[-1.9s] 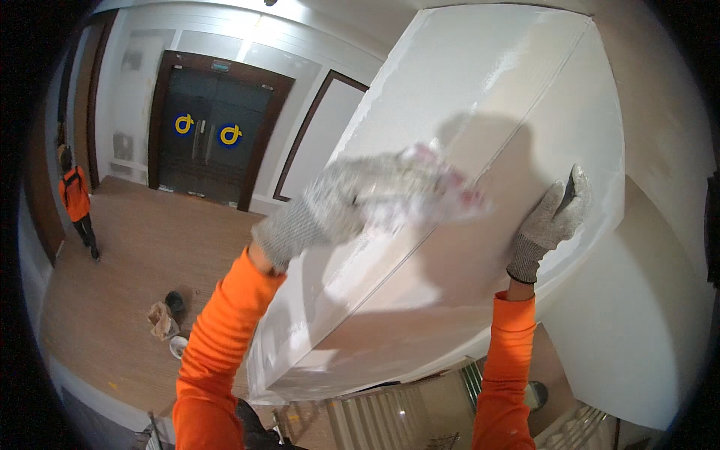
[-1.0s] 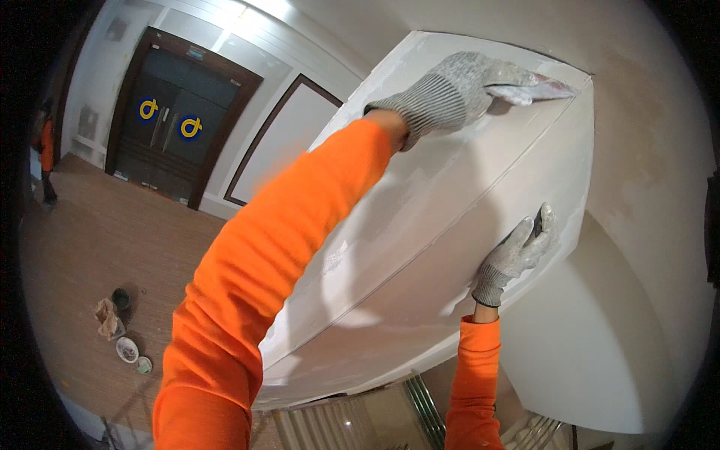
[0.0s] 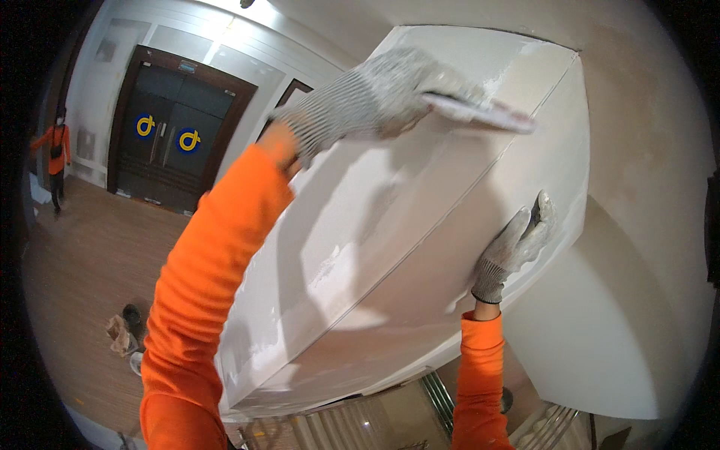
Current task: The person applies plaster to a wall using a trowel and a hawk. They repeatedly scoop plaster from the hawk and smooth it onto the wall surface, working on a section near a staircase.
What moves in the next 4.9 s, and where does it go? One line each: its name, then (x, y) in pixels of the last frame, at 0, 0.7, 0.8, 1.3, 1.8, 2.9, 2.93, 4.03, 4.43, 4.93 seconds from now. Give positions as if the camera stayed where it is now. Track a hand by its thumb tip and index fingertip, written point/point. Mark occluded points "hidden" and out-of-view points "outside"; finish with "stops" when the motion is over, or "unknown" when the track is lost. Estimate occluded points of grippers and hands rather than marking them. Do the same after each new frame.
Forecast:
pink plastic plaster scraper: (481, 112) (540, 44) (541, 57) (535, 32) (408, 205) (291, 317) (294, 302) (479, 104) (283, 320) (454, 125)
left hand: (429, 104)/(459, 86) (491, 46)/(488, 29) (500, 68)/(503, 48) (490, 23)/(525, 18) (364, 223)/(393, 195) (273, 343)/(294, 312) (272, 332)/(291, 301) (407, 110)/(431, 86) (269, 342)/(285, 318) (376, 133)/(397, 115)

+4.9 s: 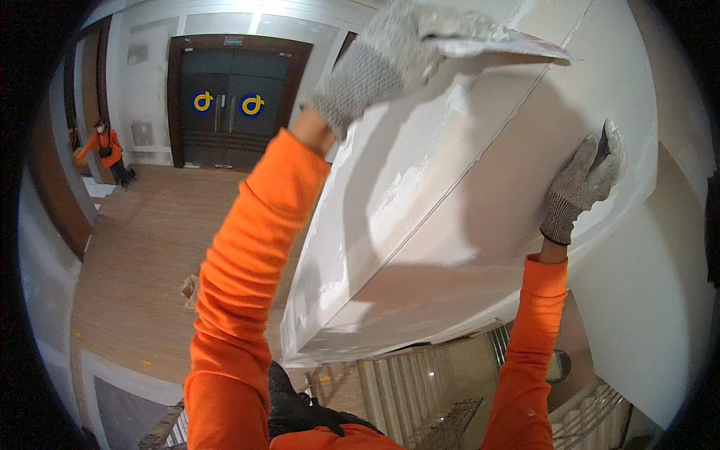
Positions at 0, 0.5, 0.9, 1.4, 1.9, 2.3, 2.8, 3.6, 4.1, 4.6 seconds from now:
pink plastic plaster scraper: (506, 46) (347, 223) (495, 38) (332, 278) (509, 64) (346, 255) outside outside (469, 133) (350, 222)
left hand: (428, 59)/(446, 40) (321, 235)/(331, 223) (432, 54)/(459, 38) (320, 296)/(329, 279) (432, 90)/(456, 74) (332, 269)/(343, 257) outside outside (403, 143)/(427, 116) (327, 256)/(338, 231)

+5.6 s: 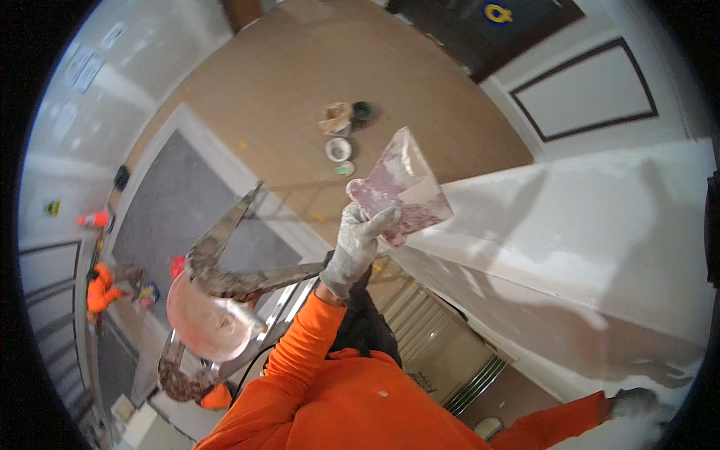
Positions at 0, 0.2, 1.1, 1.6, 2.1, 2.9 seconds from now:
pink plastic plaster scraper: (402, 191) (323, 172) (104, 274) (131, 169) (210, 177) (195, 197)
white-handled metal putty knife: (240, 312) (240, 312) (240, 312) (240, 312) (240, 312) (291, 230)
left hand: (396, 209)/(399, 211) (319, 234)/(316, 223) (110, 296)/(111, 282) (122, 178)/(136, 176) (202, 187)/(206, 173) (195, 232)/(200, 213)
right hand: (677, 342)/(690, 344) (525, 266)/(542, 240) (229, 305)/(223, 258) (228, 300)/(223, 253) (252, 341)/(260, 308) (353, 298)/(360, 254)

